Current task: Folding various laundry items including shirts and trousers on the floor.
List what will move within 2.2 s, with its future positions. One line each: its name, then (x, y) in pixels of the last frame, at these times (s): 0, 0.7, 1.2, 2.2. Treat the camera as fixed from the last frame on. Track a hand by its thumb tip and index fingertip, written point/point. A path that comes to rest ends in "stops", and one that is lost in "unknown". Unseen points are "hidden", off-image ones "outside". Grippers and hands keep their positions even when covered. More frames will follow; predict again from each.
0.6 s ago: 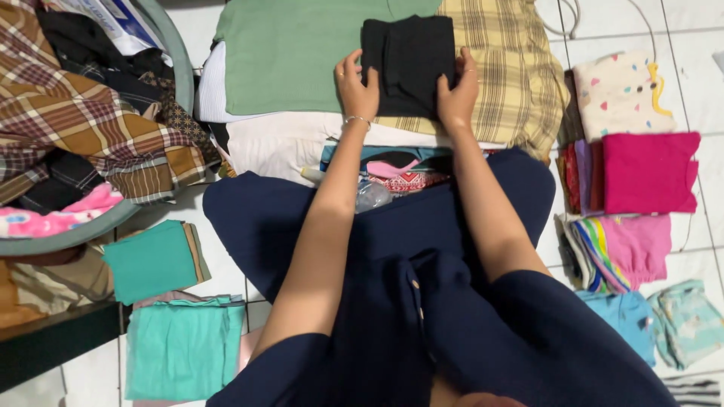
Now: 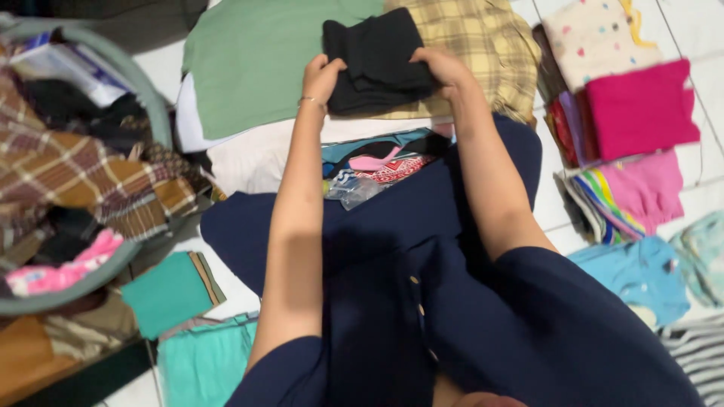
folded black garment: (378, 61) (535, 175) (596, 267) (648, 379)
left hand: (342, 63)/(330, 72) (501, 164)/(501, 154) (560, 252)/(565, 240) (598, 350)/(623, 335)
right hand: (410, 55)/(408, 57) (563, 192)/(571, 172) (611, 292)/(630, 265) (651, 402)/(686, 389)

